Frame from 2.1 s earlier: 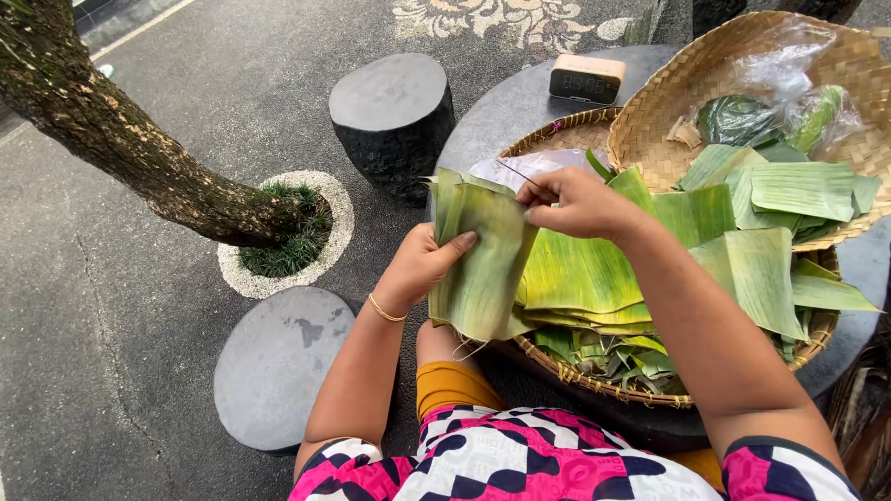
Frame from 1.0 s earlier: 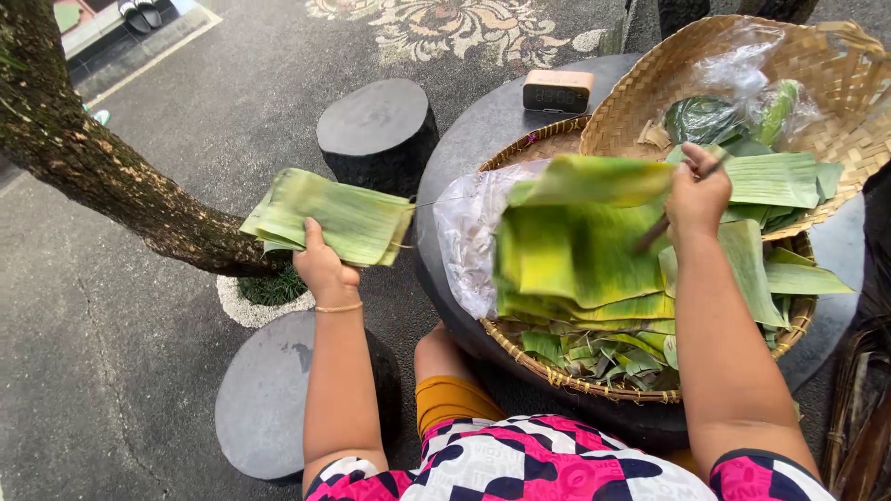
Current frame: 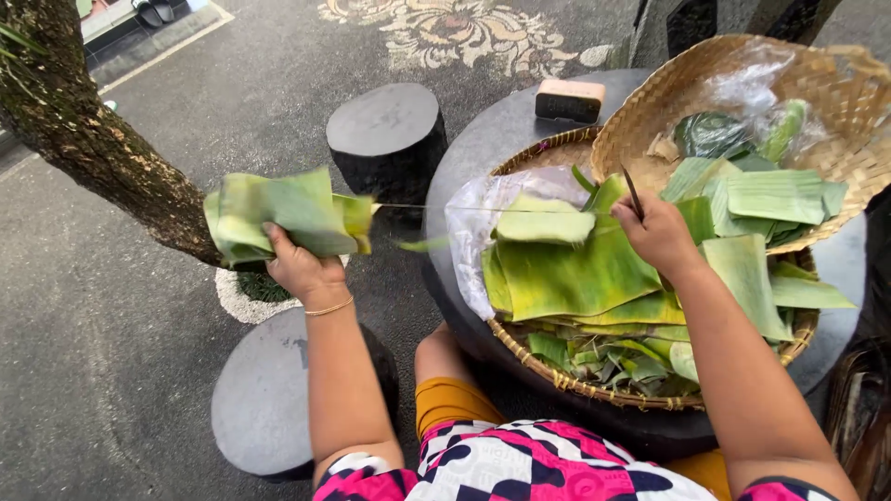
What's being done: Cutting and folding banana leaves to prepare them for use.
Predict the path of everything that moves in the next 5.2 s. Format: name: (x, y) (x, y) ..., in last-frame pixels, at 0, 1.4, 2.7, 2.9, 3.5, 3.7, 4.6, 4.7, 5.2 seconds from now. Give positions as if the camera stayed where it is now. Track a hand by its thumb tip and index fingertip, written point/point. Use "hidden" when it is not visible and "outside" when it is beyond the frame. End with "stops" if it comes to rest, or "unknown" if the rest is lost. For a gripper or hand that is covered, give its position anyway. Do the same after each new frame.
small dark knife: (638, 206) (591, 257) (632, 255) (638, 255) (633, 270) (671, 265) (637, 294) (655, 288) (620, 323)
folded green banana leaf stack: (290, 216) (512, 217) (525, 223) (555, 220) (582, 267) (543, 231) (553, 343) (559, 336) (576, 340)
left hand: (265, 223)/(272, 225) (519, 225)/(495, 213) (530, 226)/(522, 218) (554, 242)/(555, 237) (565, 281)/(564, 284) (540, 233)/(534, 230) (580, 312)/(582, 325) (588, 305)/(595, 309) (603, 324)/(599, 319)
right hand: (615, 210)/(618, 213) (568, 240)/(576, 217) (596, 249)/(590, 234) (592, 276)/(605, 247) (603, 269)/(603, 257) (619, 260)/(648, 227) (619, 307)/(598, 310) (631, 289)/(620, 247) (630, 340)/(606, 339)

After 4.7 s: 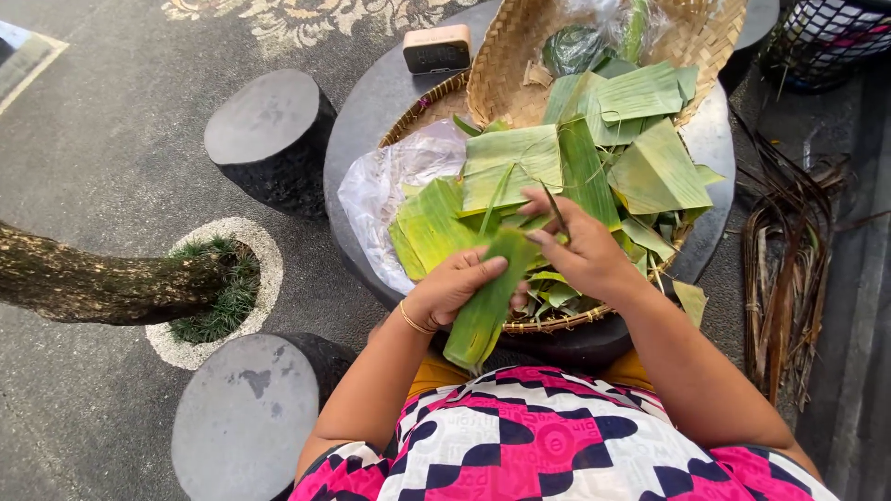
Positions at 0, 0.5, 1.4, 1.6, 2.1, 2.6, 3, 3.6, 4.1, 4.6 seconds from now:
small dark knife: (561, 225) (538, 269) hidden hidden (593, 285) (547, 278) (535, 272) (532, 296) hidden hidden
folded green banana leaf stack: (490, 299) (504, 299) (505, 342) (501, 348) (507, 247) (500, 256) (511, 266) (512, 298) (512, 323) (450, 299)
left hand: (508, 261)/(517, 262) (525, 275)/(521, 271) (529, 305)/(529, 307) (536, 318)/(537, 320) (534, 289)/(540, 280) (504, 262)/(509, 258) (519, 269)/(515, 263) (529, 309)/(520, 303) (524, 301)/(519, 313) (434, 254)/(469, 249)
right hand: (541, 233)/(520, 196) (551, 284)/(531, 288) (568, 315)/(545, 313) (564, 315)/(531, 289) (581, 253)/(554, 287) (523, 307)/(521, 283) (552, 283)/(529, 259) (545, 310)/(525, 290) (557, 313)/(532, 296) (581, 288)/(574, 272)

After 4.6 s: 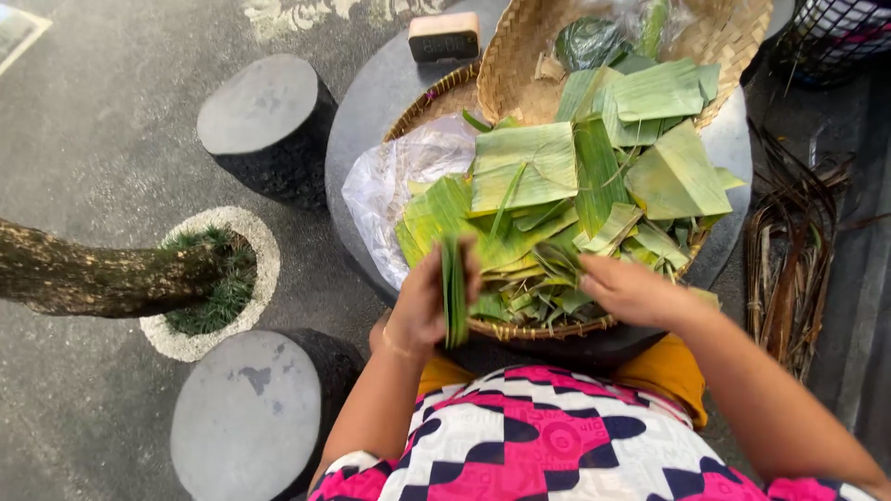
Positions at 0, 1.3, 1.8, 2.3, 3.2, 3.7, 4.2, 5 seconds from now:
small dark knife: hidden (670, 152) (642, 147) (615, 142) (611, 283) (556, 270) (607, 234) (520, 192)
folded green banana leaf stack: (454, 289) (592, 139) (652, 86) stops
pale ribbed banana leaf piece: (523, 166) (523, 166) (523, 166) (531, 115) (458, 152) (472, 205) (481, 257) (492, 286)
left hand: (437, 243)/(473, 238) (392, 297)/(365, 304) unknown
right hand: (586, 278)/(579, 261) (626, 154)/(633, 150) (602, 157)/(592, 150) (584, 122)/(579, 114) (619, 224)/(563, 217) (556, 260)/(541, 232) (559, 255)/(565, 274) (520, 214)/(521, 224)

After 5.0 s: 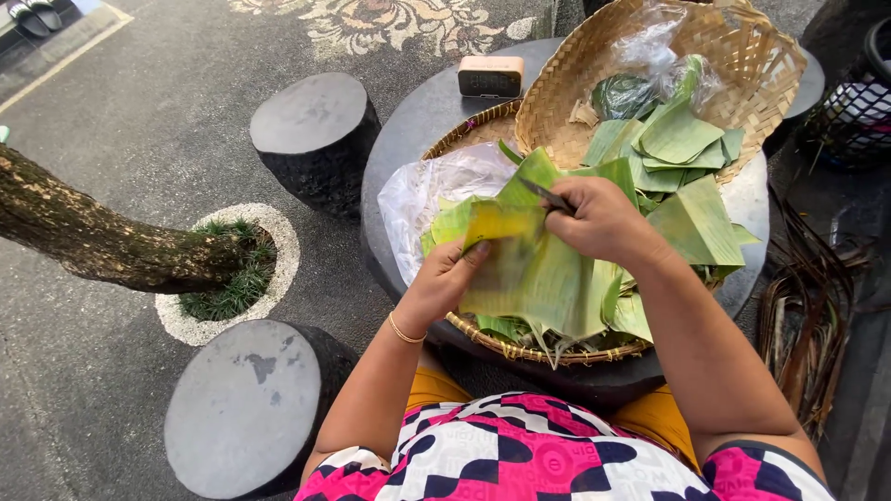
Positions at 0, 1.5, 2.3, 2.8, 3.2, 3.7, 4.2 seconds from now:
small dark knife: (555, 200) (548, 190) (526, 193) (585, 161) (534, 223) (587, 161) (598, 205)
pale ribbed banana leaf piece: (526, 267) (494, 242) (441, 221) (328, 213) (421, 167) (368, 195) (509, 229)
small pale banana leaf strip: hidden hidden (526, 245) (558, 210) (546, 204) stops
left hand: (483, 239)/(496, 254) (493, 247)/(486, 241) (454, 222)/(446, 217) (328, 208)/(324, 217) (413, 167)/(402, 165) (363, 188)/(367, 201) (422, 215)/(433, 213)
right hand: (552, 221)/(552, 230) (531, 211)/(535, 217) (529, 202)/(510, 182) (580, 178)/(581, 158) (504, 203)/(496, 208) (590, 177)/(591, 152) (553, 217)/(552, 208)

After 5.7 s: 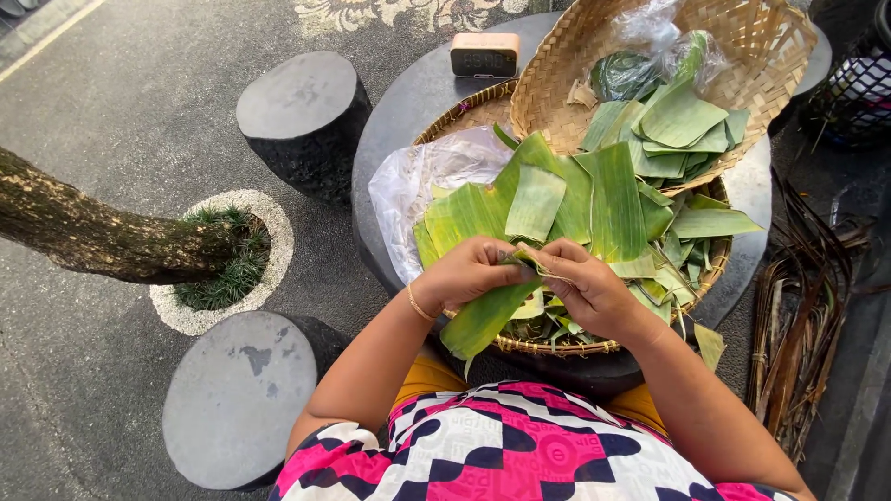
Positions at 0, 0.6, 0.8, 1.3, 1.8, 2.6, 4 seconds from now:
small dark knife: hidden (567, 218) (582, 258) (536, 238) (542, 247) hidden (583, 183)
pale ribbed banana leaf piece: (490, 309) (519, 219) (530, 228) (506, 263) (511, 257) (509, 288) (540, 219)
left hand: (522, 274)/(524, 273) (531, 266)/(536, 261) (520, 275)/(511, 226) (514, 240)/(512, 232) (530, 261)/(527, 253) (532, 290)/(530, 283) (534, 270)/(541, 276)
right hand: (549, 276)/(524, 253) (560, 230)/(565, 251) (542, 261)/(546, 262) (559, 256)/(537, 234) (559, 259)/(540, 236) (547, 285)/(534, 274) (548, 202)/(549, 190)

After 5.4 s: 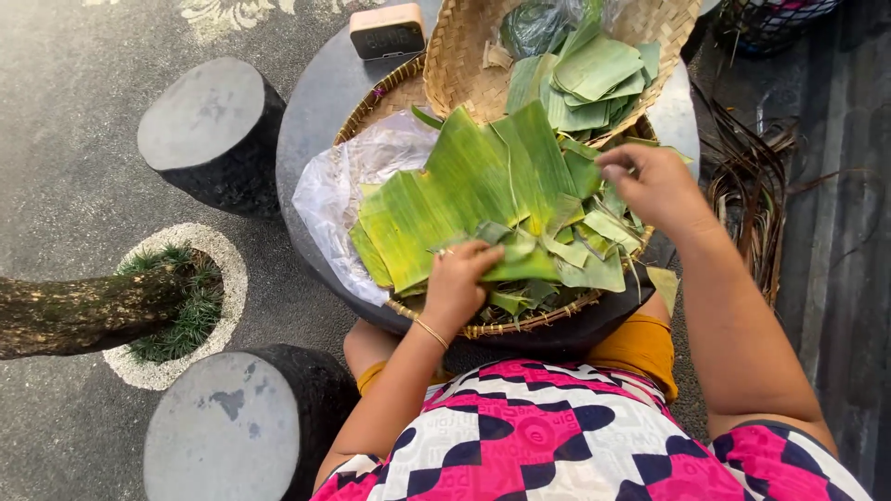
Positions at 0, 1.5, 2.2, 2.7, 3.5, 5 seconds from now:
small dark knife: hidden (550, 209) (501, 76) outside (570, 298) hidden
large yellow-green banana leaf: (466, 192) (429, 189) (436, 134) (297, 41) (497, 134) (489, 152)
left hand: (482, 276)/(506, 255) (449, 209)/(450, 207) (462, 214)/(454, 191) (402, 224)/(433, 172) (433, 241)/(436, 225) (447, 221)/(449, 212)
right hand: (608, 176)/(596, 166) (511, 180)/(515, 171) (489, 93)/(495, 98) outside (505, 225)/(488, 226) (497, 271)/(473, 256)

